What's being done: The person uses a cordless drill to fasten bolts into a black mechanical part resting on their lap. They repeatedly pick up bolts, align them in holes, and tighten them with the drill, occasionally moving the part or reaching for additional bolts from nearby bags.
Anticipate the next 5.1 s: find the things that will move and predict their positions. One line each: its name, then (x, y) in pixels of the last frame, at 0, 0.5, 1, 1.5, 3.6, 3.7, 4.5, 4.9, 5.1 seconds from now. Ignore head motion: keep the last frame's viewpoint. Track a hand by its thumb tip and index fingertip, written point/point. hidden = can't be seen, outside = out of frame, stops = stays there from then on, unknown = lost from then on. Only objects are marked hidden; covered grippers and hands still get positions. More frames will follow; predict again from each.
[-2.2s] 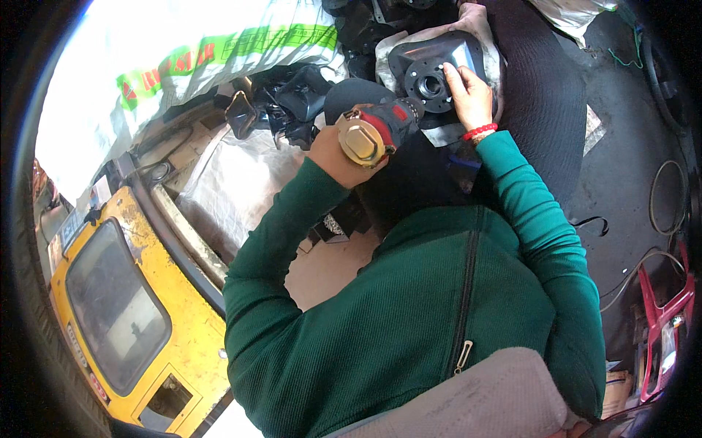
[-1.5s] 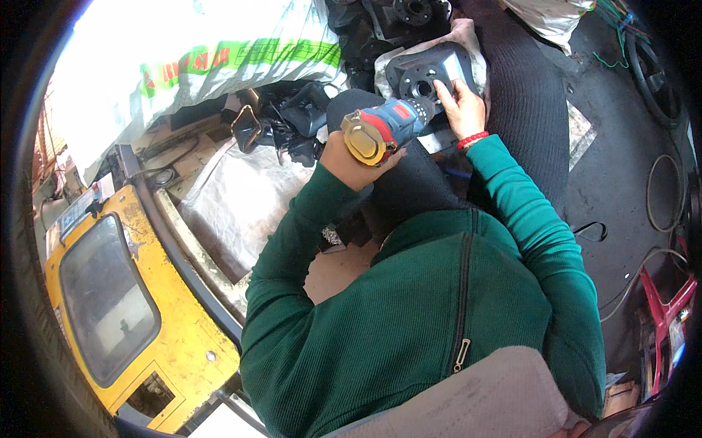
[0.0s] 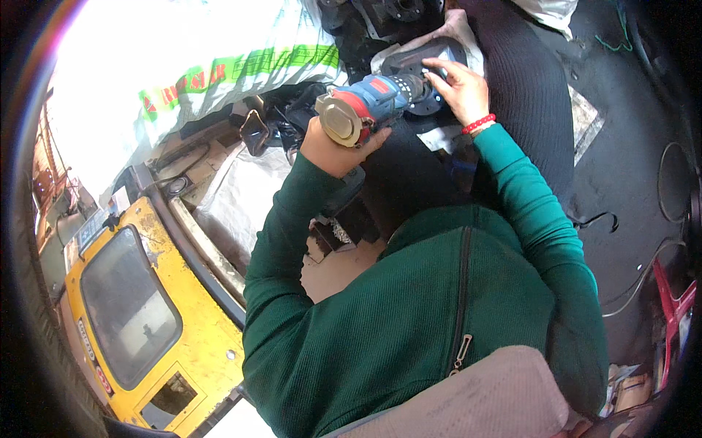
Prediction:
blue and red cordless drill: (363, 108) (364, 94) (370, 75) (383, 82) (405, 221) stops
black plastic horn with attached flange: (426, 72) (429, 74) (428, 75) (434, 78) (333, 50) stops
black round flange with holes: hidden hidden hidden hidden hidden hidden (572, 79) (538, 95) (530, 94)
left hand: (386, 136)/(367, 112) (383, 122)/(365, 96) (379, 108)/(373, 81) (396, 112)/(388, 89) (139, 100)/(136, 105) (142, 88)/(140, 93) (110, 91)/(113, 93) (111, 53)/(114, 54) (109, 54)/(111, 54)

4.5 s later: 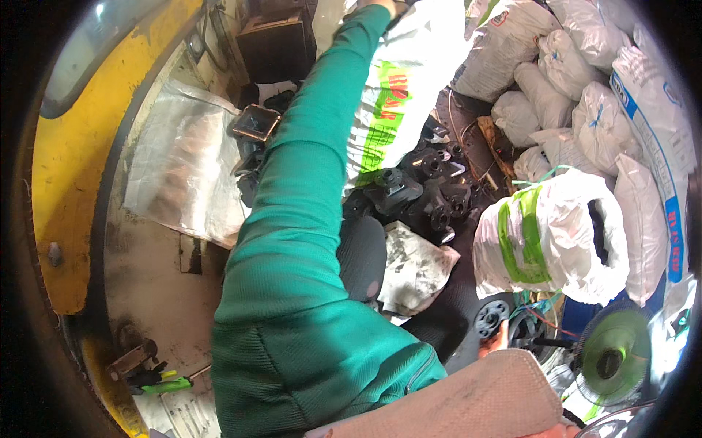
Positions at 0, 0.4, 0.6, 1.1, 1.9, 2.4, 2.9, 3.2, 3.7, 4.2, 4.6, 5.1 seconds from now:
black plastic horn body: hidden hidden hidden (368, 79) (418, 278) (415, 273) (433, 273) (433, 273) (419, 274) (425, 276) (422, 274) (417, 272)
black round flange with holes: (490, 319) (465, 316) (462, 313) (467, 310) (422, 278) (419, 268) (433, 272) (433, 272) (421, 270) (422, 270) (420, 266) (418, 263)
left hand: (403, 3)/(392, 1) (431, 7)/(424, 6) (430, 3)/(424, 1) (402, 50)/(399, 37) (415, 253)/(411, 256) (408, 260)/(408, 246) (430, 295)/(435, 284) (419, 308)/(425, 301) (415, 255)/(413, 250) (413, 253)/(412, 246) (413, 250)/(411, 248) (410, 246)/(408, 245)
right hand: (504, 321)/(498, 315) (478, 322)/(472, 320) (477, 320)/(472, 320) (477, 315)/(472, 312) (426, 292)/(431, 282) (427, 276)/(425, 280) (455, 296)/(442, 282) (435, 299)/(424, 284) (429, 274)/(423, 279) (431, 273)/(425, 279) (430, 270)/(423, 276) (426, 267)/(421, 275)

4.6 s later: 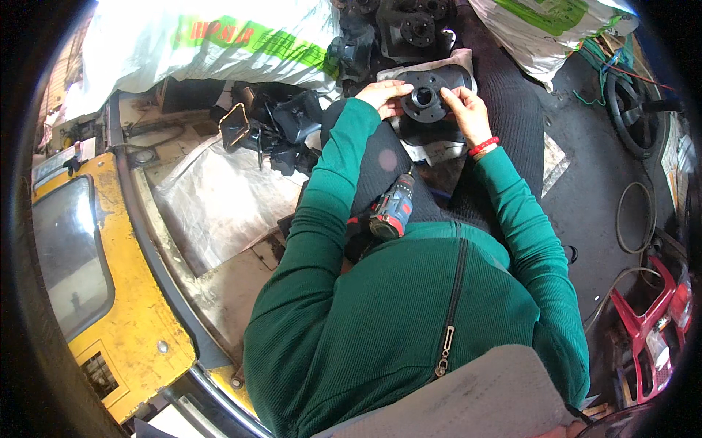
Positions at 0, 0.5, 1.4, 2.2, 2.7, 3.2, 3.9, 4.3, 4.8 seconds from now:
blue and red cordless drill: (389, 210) (389, 210) (389, 210) (344, 124) (357, 103) (351, 88) (375, 83) (375, 85) (390, 209)
left hand: (406, 88)/(407, 86) (405, 85)/(407, 85) (413, 84)/(413, 88) (365, 149)/(357, 135) (370, 126)/(359, 112) (366, 102)/(365, 93) (380, 112)/(374, 91) (383, 113)/(373, 94) (377, 225)/(390, 189)
right hand: (442, 91)/(445, 102) (438, 92)/(444, 102) (442, 95)/(446, 105) (442, 99)/(447, 107) (442, 99)/(447, 108) (441, 99)/(446, 109) (439, 104)/(445, 111) (439, 103)/(445, 107) (482, 120)/(469, 108)

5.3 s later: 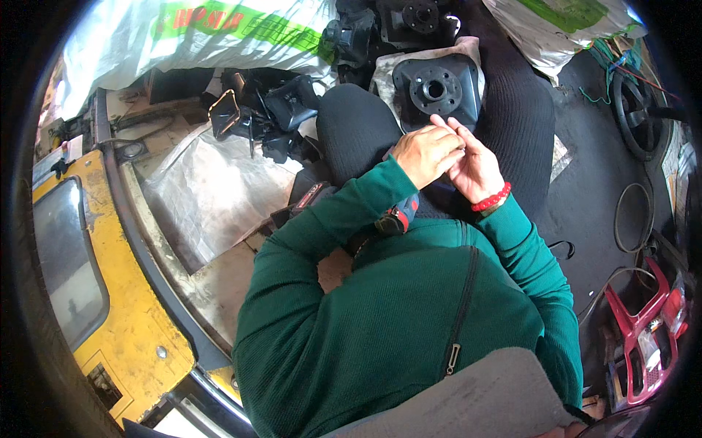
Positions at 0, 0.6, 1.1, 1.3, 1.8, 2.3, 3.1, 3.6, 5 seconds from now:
left hand: (457, 158)/(458, 145) (463, 137)/(458, 127) (452, 106)/(449, 101) (454, 102)/(453, 96) (461, 103)/(456, 89) (303, 217)/(297, 212) (295, 217)/(296, 214) (389, 175)/(394, 164) (398, 145)/(399, 122)
right hand: (463, 128)/(446, 119) (468, 123)/(453, 117) (467, 114)/(463, 104) (461, 108)/(460, 99) (466, 95)/(462, 89) (478, 92)/(474, 84) (485, 105)/(480, 93) (400, 172)/(393, 160) (435, 105)/(427, 91)

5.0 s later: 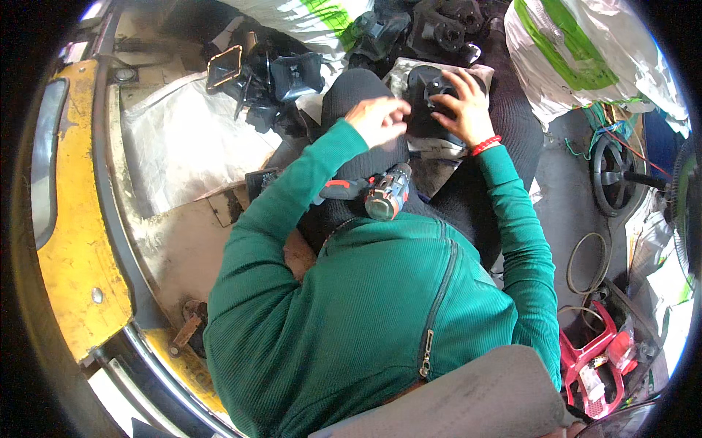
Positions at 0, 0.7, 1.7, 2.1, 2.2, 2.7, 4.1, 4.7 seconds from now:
blue and red cordless drill: (373, 192) (357, 105) (398, 85) (401, 88) (398, 91) (403, 107) (408, 72) (427, 67)
black round flange with holes: (443, 93) (440, 93) (447, 98) (435, 102) stops
left hand: (399, 136)/(406, 116) (374, 134)/(369, 117) (400, 112)/(396, 87) (406, 112)/(404, 91) (402, 115)/(400, 92) (399, 120)/(397, 96) (417, 100)/(410, 70) (430, 87)/(431, 69)
right hand: (440, 112)/(437, 97) (434, 110)/(440, 109) (452, 112)/(450, 100) (459, 89)/(458, 93) (459, 90)/(458, 93) (458, 93)/(457, 94) (452, 95)/(450, 87) (460, 94)/(455, 86)

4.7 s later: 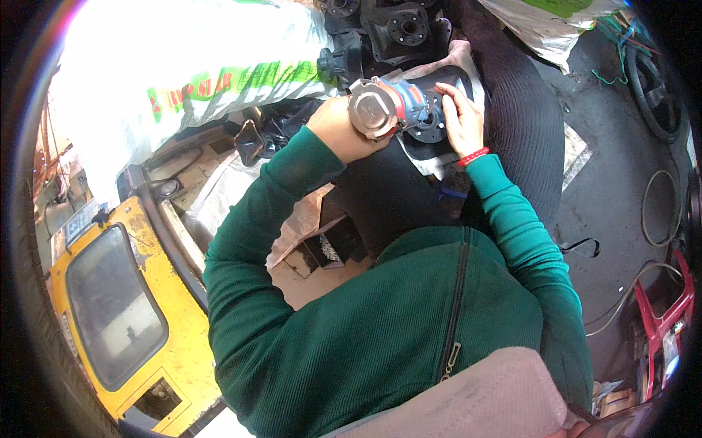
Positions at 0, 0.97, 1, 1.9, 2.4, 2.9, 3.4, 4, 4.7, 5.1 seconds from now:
blue and red cordless drill: (384, 107) (374, 135) (374, 137) (397, 135) (408, 148) (394, 224) (342, 144) (361, 125) (364, 129) (357, 122)
left hand: (390, 139)/(384, 113) (388, 166)/(377, 137) (389, 170)/(377, 140) (399, 170)/(395, 144) (400, 179)/(397, 153) (396, 243)/(391, 202) (361, 168)/(353, 160) (366, 149)/(358, 127) (355, 145)/(355, 121) (355, 148)/(350, 125)
right hand: (443, 101)/(436, 92) (449, 121)/(448, 106) (447, 128)/(446, 112) (441, 108)/(443, 108) (441, 110)/(445, 116) (444, 96)/(446, 103) (434, 89)/(432, 80) (429, 94)/(427, 90) stops

